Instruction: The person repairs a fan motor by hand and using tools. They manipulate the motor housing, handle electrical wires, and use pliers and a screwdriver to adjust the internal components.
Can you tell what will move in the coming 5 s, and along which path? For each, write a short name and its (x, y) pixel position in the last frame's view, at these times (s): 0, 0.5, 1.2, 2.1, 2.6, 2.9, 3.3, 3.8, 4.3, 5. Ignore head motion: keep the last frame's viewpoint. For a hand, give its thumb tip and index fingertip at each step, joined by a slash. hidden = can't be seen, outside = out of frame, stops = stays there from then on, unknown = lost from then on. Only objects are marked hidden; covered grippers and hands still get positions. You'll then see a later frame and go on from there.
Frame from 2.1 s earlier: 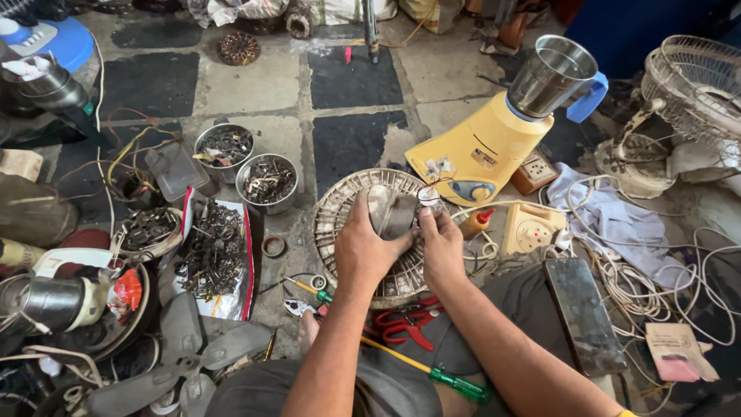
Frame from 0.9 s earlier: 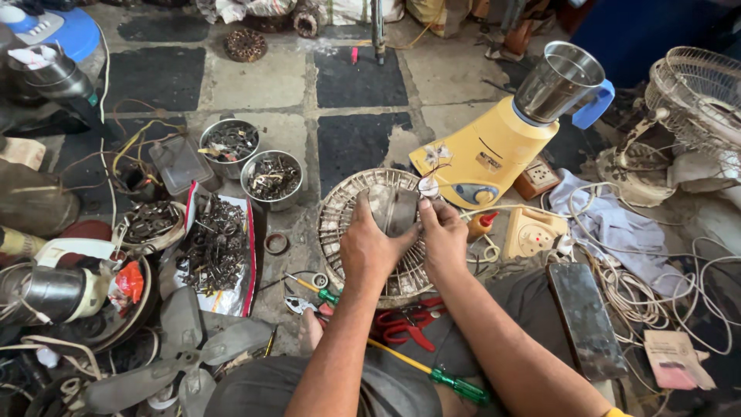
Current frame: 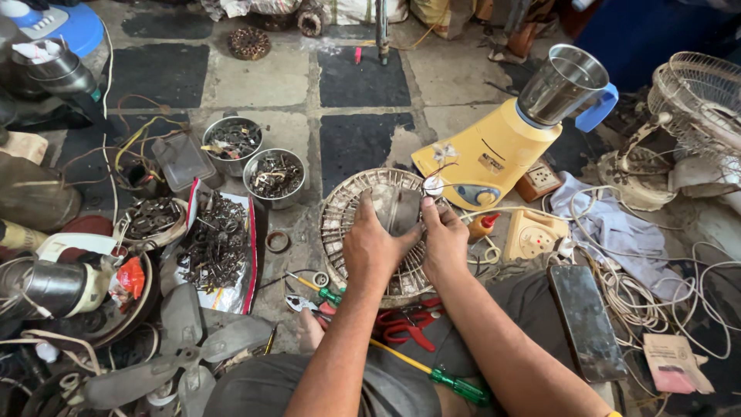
left hand: (422, 229)/(364, 189) (423, 228)/(362, 191) (422, 229)/(363, 189) (436, 175)/(422, 173) (442, 188)/(435, 171) (447, 195)/(432, 173) (446, 194)/(435, 172) (444, 191)/(430, 172) (444, 194)/(428, 173) (439, 191)/(420, 173)

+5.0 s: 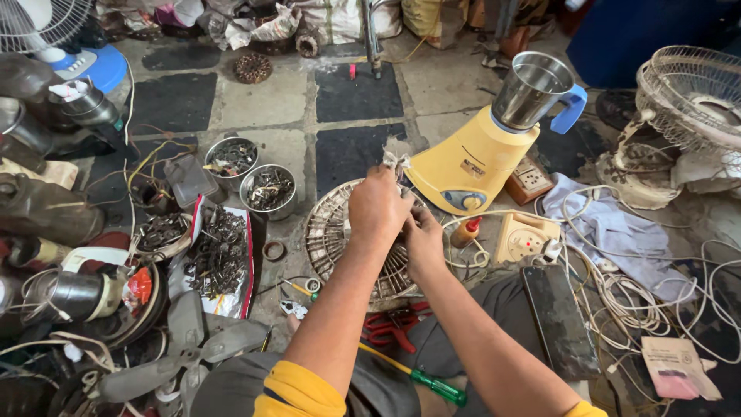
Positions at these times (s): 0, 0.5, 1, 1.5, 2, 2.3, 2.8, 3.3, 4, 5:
grey metal fan motor: (380, 225) (383, 232) (366, 225) (365, 223) (360, 220) (361, 220) (349, 214) (336, 207) (334, 212) (337, 215)
teal-handled long-nose pliers: hidden hidden hidden hidden hidden hidden hidden hidden (476, 194) (410, 188)
small white cylindrical capacitor: hidden hidden (398, 194) (392, 191) (391, 185) (393, 188) (367, 182) (353, 177) (352, 182) (346, 180)
left hand: (407, 196)/(389, 179) (410, 193)/(388, 183) (336, 217)/(335, 207) (345, 219)/(332, 211) (340, 219)/(331, 207) (386, 244)/(328, 197) (367, 220)/(322, 192) (351, 216)/(317, 197) stops
right hand: (404, 212)/(401, 209) (397, 213)/(398, 212) (394, 213)/(395, 214) (393, 208)/(393, 206) (390, 207)/(389, 209) (397, 205)/(397, 208) (429, 262)/(427, 268) (394, 301)/(385, 289) (447, 219)/(451, 199) (380, 201)/(394, 186)

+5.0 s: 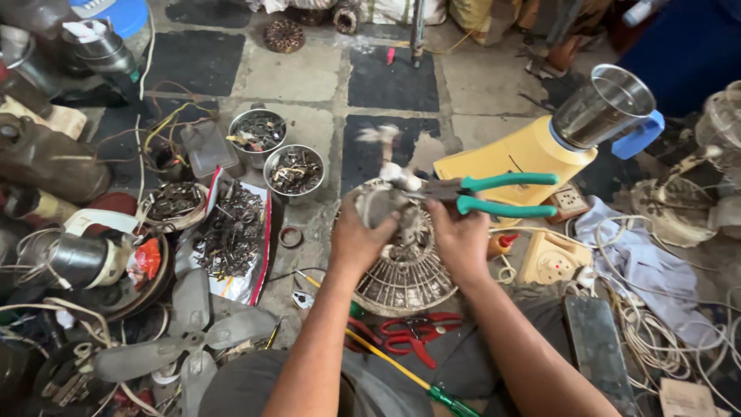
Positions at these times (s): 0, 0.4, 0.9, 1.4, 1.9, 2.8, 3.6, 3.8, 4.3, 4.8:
grey metal fan motor: (381, 210) (381, 209) (380, 214) (415, 219) (414, 223) stops
teal-handled long-nose pliers: (469, 195) (479, 195) (474, 193) (484, 246) hidden hidden hidden hidden hidden hidden
small white cylindrical capacitor: (396, 175) (395, 176) (395, 181) (453, 196) stops
left hand: (396, 220)/(357, 192) (392, 217)/(353, 193) (397, 217)/(355, 192) (440, 241)/(382, 193) (389, 204)/(389, 198) (388, 190)/(385, 194) (386, 190)/(384, 197) (386, 189)/(386, 198) (386, 188)/(386, 193) (389, 192)/(387, 190)
right hand: (435, 204)/(450, 189) (442, 199)/(455, 181) (439, 198)/(453, 187) (459, 257)/(478, 252) (452, 214)/(447, 218) (445, 213)/(439, 213) (447, 214)/(442, 216) stops

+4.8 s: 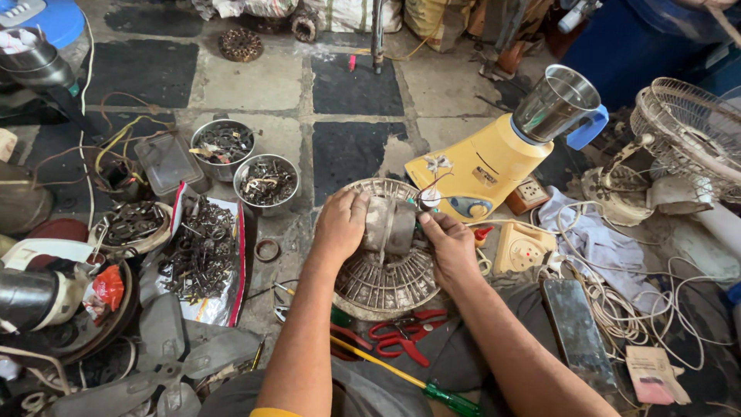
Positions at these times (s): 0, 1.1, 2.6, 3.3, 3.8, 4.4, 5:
teal-handled long-nose pliers: hidden (472, 205) (472, 205) (472, 205) (472, 205) (472, 205) (567, 263)
long thin motor bolt: hidden hidden (391, 207) (387, 213) (360, 215) hidden hidden
left hand: (365, 195)/(362, 194) (367, 202)/(361, 203) (356, 189)/(354, 194) (354, 195)/(352, 195) (330, 198)/(329, 199) (245, 270)/(234, 271) (431, 245)/(381, 203)
right hand: (426, 215)/(422, 216) (450, 211)/(444, 210) (428, 225)/(427, 213) (421, 216)/(416, 225) (401, 207)/(386, 196) (437, 262)/(434, 258) (432, 259)/(443, 248)

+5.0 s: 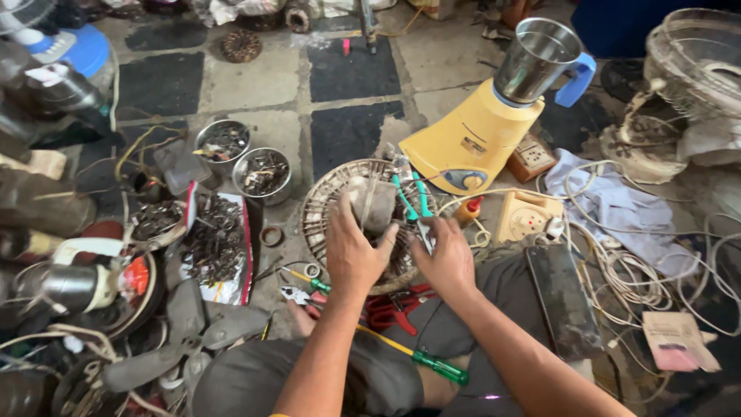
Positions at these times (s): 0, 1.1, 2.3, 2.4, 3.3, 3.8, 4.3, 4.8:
grey metal fan motor: (372, 205) (316, 204) (321, 201) (320, 202) (339, 223) (323, 212) (340, 227) (346, 226)
teal-handled long-nose pliers: (419, 217) (461, 251) (228, 299) (214, 302) (275, 272) (260, 315) (318, 275) (204, 321)
left hand: (397, 221)/(339, 184) (285, 210)/(300, 194) (305, 215)/(283, 199) (304, 215)/(283, 199) (299, 213)/(324, 201) (298, 212)/(300, 197) (312, 220)/(323, 203) (317, 220)/(325, 202)
right hand: (408, 236)/(420, 224) (550, 215)/(532, 223) (417, 270)/(414, 245) (416, 269)/(411, 241) (457, 239)/(440, 220) (419, 289)/(415, 257) (453, 255)/(441, 233) (428, 276)/(420, 246)

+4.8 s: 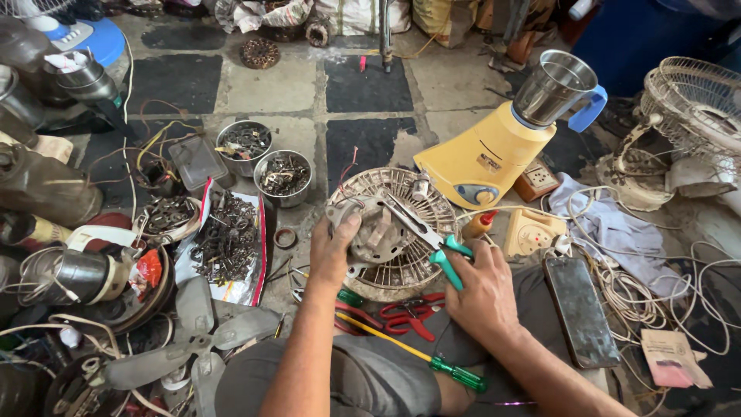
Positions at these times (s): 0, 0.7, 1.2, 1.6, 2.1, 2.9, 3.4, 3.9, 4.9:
grey metal fan motor: (372, 229) (377, 235) (381, 250) (381, 254) (357, 210) (365, 213) (368, 225) (350, 214) (347, 212)
teal-handled long-nose pliers: (440, 246) (445, 245) (461, 230) (460, 228) (428, 264) (451, 234) (446, 242) (420, 233) (434, 244)
left hand: (352, 220)/(356, 203) (365, 223)/(359, 207) (363, 229)/(381, 218) (359, 235)/(377, 225) (352, 215)/(335, 204) (356, 214)/(343, 202) (358, 221)/(336, 208) (364, 213)/(318, 200) (353, 206)/(317, 204)
right hand: (453, 280)/(447, 251) (455, 286)/(450, 256) (486, 257)/(471, 233) (493, 248)/(470, 229) (443, 305)/(439, 271) (480, 259)/(461, 236) (485, 259)/(462, 240) (407, 250)/(417, 229) (373, 236)/(380, 214)

